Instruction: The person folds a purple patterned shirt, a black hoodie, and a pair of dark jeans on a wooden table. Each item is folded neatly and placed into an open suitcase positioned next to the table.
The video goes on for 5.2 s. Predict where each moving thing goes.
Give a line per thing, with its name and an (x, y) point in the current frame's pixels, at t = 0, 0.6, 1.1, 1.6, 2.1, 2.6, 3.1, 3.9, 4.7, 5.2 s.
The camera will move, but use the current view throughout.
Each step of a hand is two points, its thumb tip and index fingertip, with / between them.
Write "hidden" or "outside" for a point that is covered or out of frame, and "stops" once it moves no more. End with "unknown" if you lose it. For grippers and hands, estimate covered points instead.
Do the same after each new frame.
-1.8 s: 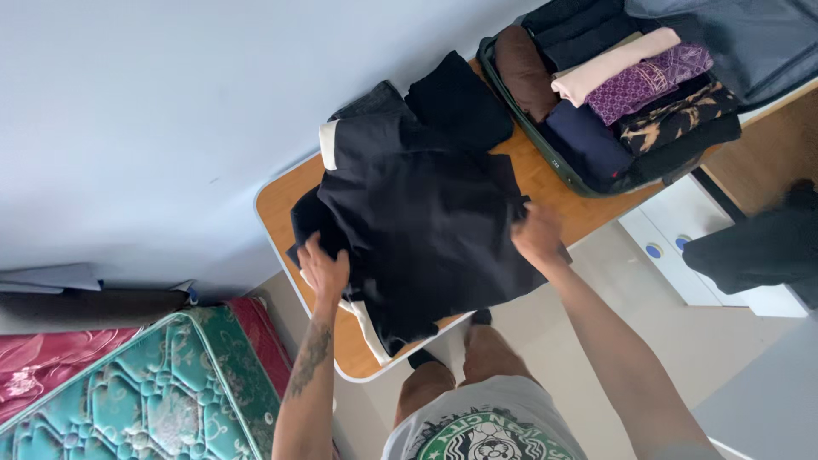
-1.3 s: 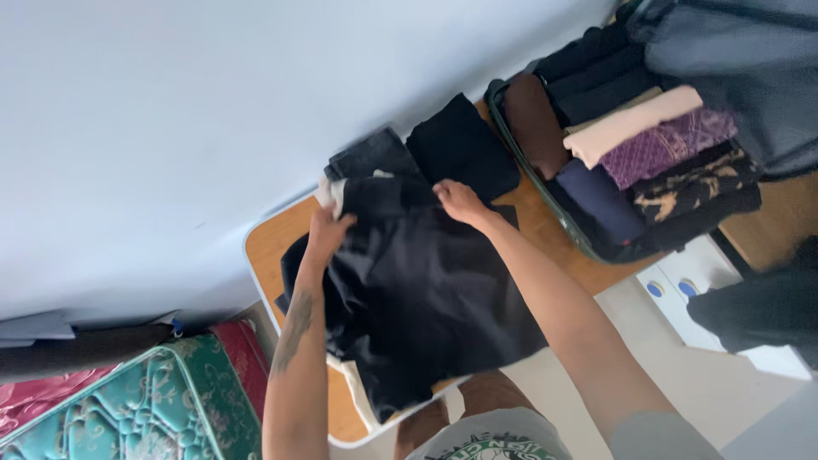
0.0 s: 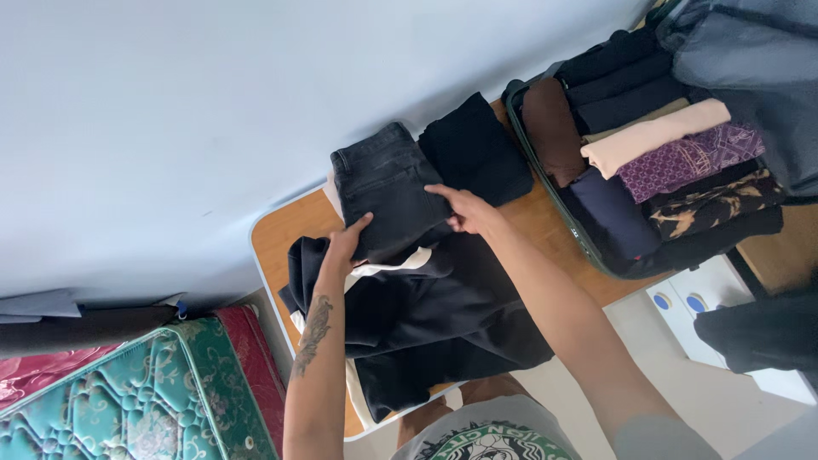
black hoodie with white sleeve stripes: (428, 317) (428, 317) (428, 317) (428, 317) (428, 317) (431, 332) (421, 321) (402, 306) (413, 295) (420, 316)
folded dark gray jeans: (390, 192) (455, 150) (498, 211) stops
folded beige trousers and blue jeans bundle: (332, 194) (332, 194) (381, 198) (378, 164) (471, 143) (479, 140) stops
left hand: (368, 216)/(362, 229) (409, 193)/(375, 182) (373, 217)/(371, 223) (374, 194)/(364, 179) (459, 194)/(428, 171) (352, 279)/(309, 259) (276, 264)/(278, 266) (352, 318)/(321, 283) (378, 406)/(337, 381) (320, 401)/(305, 397)
right hand: (428, 191)/(433, 206) (503, 161)/(511, 139) (450, 216)/(452, 187) (455, 206)/(459, 197) (524, 164)/(519, 168) (473, 258)/(490, 229) (519, 234)/(520, 233) (461, 217)/(469, 199) (516, 347)/(519, 342) (556, 337)/(563, 339)

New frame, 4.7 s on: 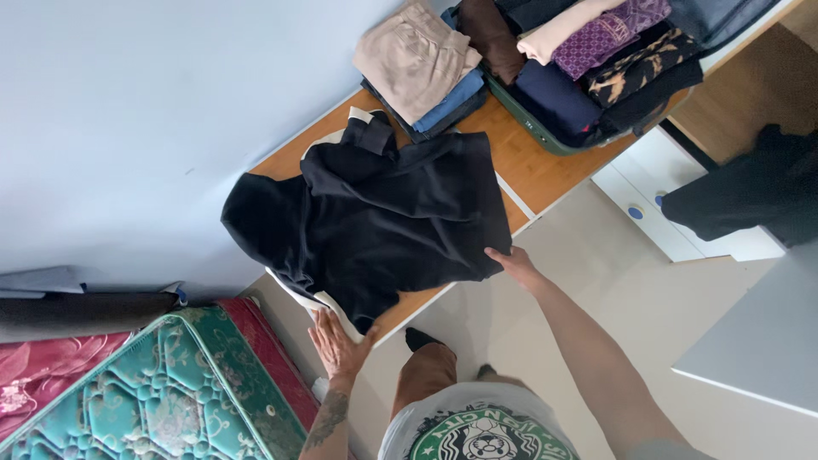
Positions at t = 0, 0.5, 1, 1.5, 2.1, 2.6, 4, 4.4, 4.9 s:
black hoodie with white sleeve stripes: (383, 217) (389, 223) (398, 245) (390, 241) (392, 226) (396, 231) (396, 228) (386, 209) (376, 215)
left hand: (369, 326)/(327, 310) (314, 331)/(299, 331) (334, 344)/(314, 328) (343, 226)/(328, 203) (311, 180)/(304, 178) (356, 213)/(337, 200) (376, 271)/(352, 246) (351, 236)/(330, 212) (318, 322)/(317, 298)
right hand: (487, 248)/(491, 249) (520, 229)/(527, 233) (535, 244)/(542, 232) (499, 193)/(505, 175) (480, 145)/(488, 143) (450, 167)/(456, 145) (524, 232)/(521, 232) (520, 200)/(521, 195) (519, 233)/(524, 232)

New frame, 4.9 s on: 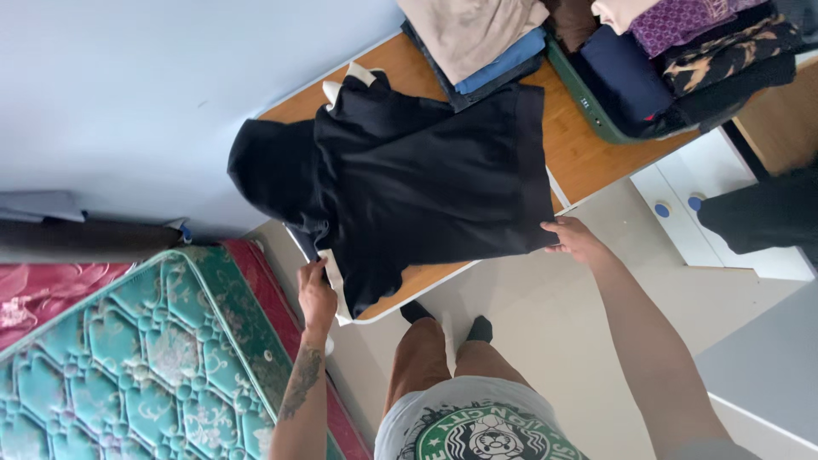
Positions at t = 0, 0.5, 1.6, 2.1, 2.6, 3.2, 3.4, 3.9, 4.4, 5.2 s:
black hoodie with white sleeve stripes: (396, 181) (395, 182) (404, 181) (394, 153) (397, 148) (404, 167) (410, 172) (414, 180) (422, 191) (429, 176)
left hand: (323, 283)/(325, 259) (320, 293)/(322, 276) (277, 269)/(282, 237) (307, 151)/(283, 142) (336, 198)/(324, 201) (332, 229)/(321, 228) (339, 241)/(326, 238) (356, 242)/(341, 227) (377, 252)/(357, 217) (371, 257)/(366, 247)
right hand: (543, 224)/(548, 223) (541, 220)/(539, 220) (552, 213)/(558, 203) (555, 154)/(546, 165) (534, 175)/(539, 171) (560, 166)/(568, 163) (562, 164)/(567, 167) (566, 163)/(576, 141) (424, 153)/(427, 150) (526, 37)/(535, 7)

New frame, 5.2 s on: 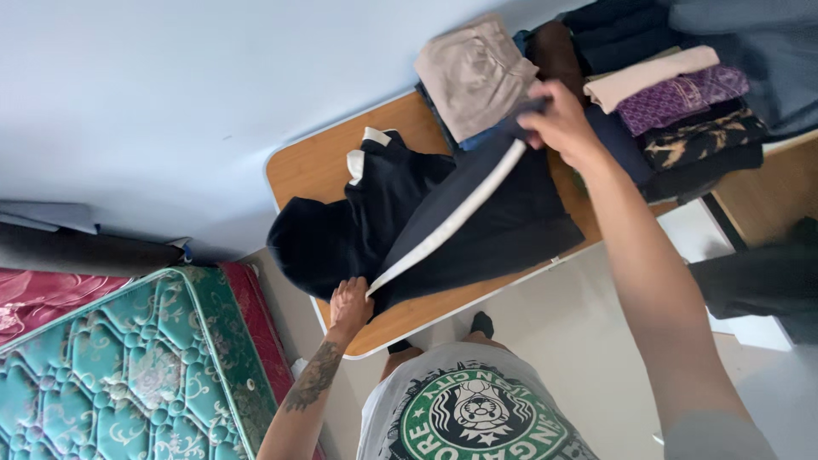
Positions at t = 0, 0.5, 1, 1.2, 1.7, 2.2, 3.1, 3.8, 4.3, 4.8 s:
black hoodie with white sleeve stripes: (428, 230) (430, 229) (427, 229) (426, 229) (421, 231) (426, 233) (414, 245) (398, 204) (405, 204) (411, 211)
left hand: (368, 298)/(364, 288) (370, 302)/(361, 296) (383, 296)/(367, 285) (380, 290)/(367, 286) (373, 286)/(362, 276) (383, 291)/(364, 255) (370, 239)/(362, 207) (362, 168)/(338, 141) (372, 90)/(365, 86) (356, 69)/(353, 90)
right hand: (523, 122)/(532, 98) (573, 204)/(575, 188) (549, 221)/(567, 204) (543, 227)/(572, 220) (556, 234)/(568, 222) (512, 255)/(525, 229) (386, 161)/(393, 152) (357, 28)/(362, 25) (380, 78)/(386, 51) (413, 108)/(417, 115)

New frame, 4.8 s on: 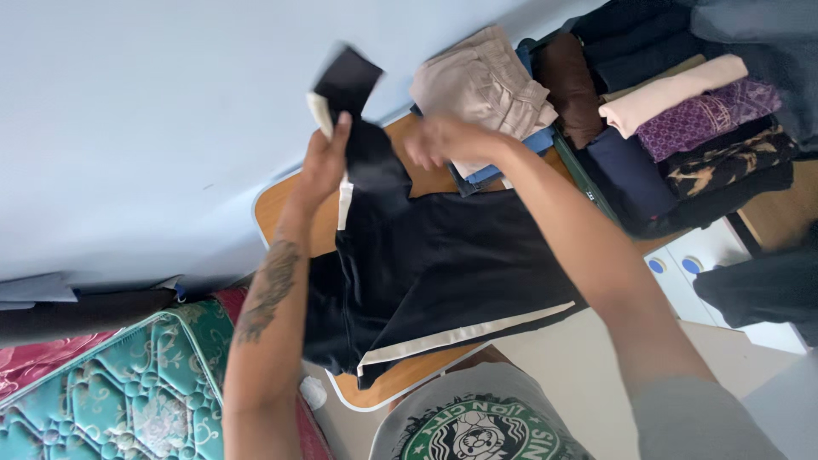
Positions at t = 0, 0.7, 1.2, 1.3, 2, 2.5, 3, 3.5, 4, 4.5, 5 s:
black hoodie with white sleeve stripes: (428, 275) (427, 272) (417, 261) (418, 272) (413, 272) (423, 267) (425, 262) (423, 280) (429, 267) (421, 267) (415, 269)
left hand: (354, 124)/(350, 139) (370, 243)/(360, 207) (335, 220)/(326, 212) (328, 242)/(320, 238) (337, 227)/(320, 225) (345, 281)/(324, 288) (327, 302)/(324, 295) (338, 309)/(348, 292) (366, 258)/(363, 255) (342, 247)/(341, 228) (324, 239)/(316, 229)
right hand: (421, 160)/(425, 166) (523, 201)/(528, 185) (535, 216)/(538, 206) (538, 237)/(541, 225) (531, 219)/(540, 210) (510, 238)/(516, 212) (383, 310)/(380, 298) (426, 371)/(426, 350) (561, 280)/(559, 272) (536, 235)/(572, 223) (533, 228)/(548, 226)

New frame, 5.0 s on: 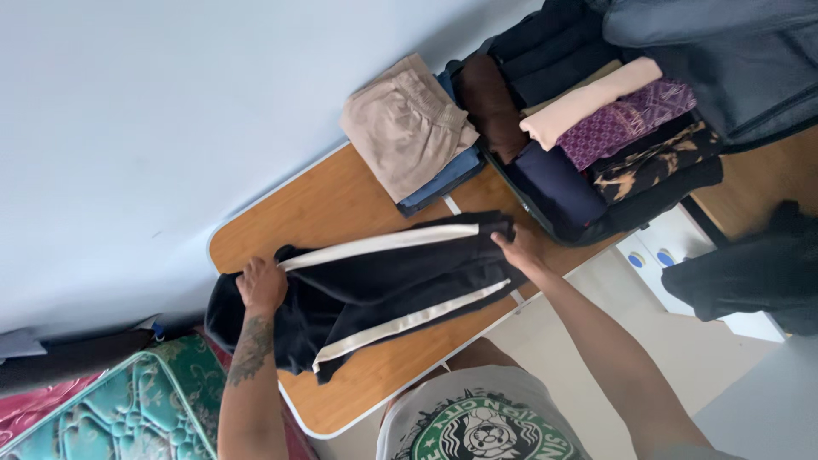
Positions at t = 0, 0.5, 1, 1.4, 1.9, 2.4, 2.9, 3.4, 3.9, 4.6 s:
left hand: (280, 268)/(272, 259) (349, 294)/(326, 267) (304, 303)/(279, 280) (320, 291)/(323, 273) (336, 276)/(336, 268) (341, 299)/(343, 286) (319, 310)/(288, 284) (307, 254)/(300, 254) (286, 249)/(287, 247) (334, 270)/(320, 267)
right hand: (490, 235)/(507, 231) (494, 248)/(507, 243) (514, 242)/(532, 238) (473, 280)/(477, 251) (477, 254)/(478, 244) (502, 258)/(496, 246) (497, 272)/(493, 252) (496, 234)/(493, 219) (497, 239)/(486, 215) (493, 249)/(483, 223)

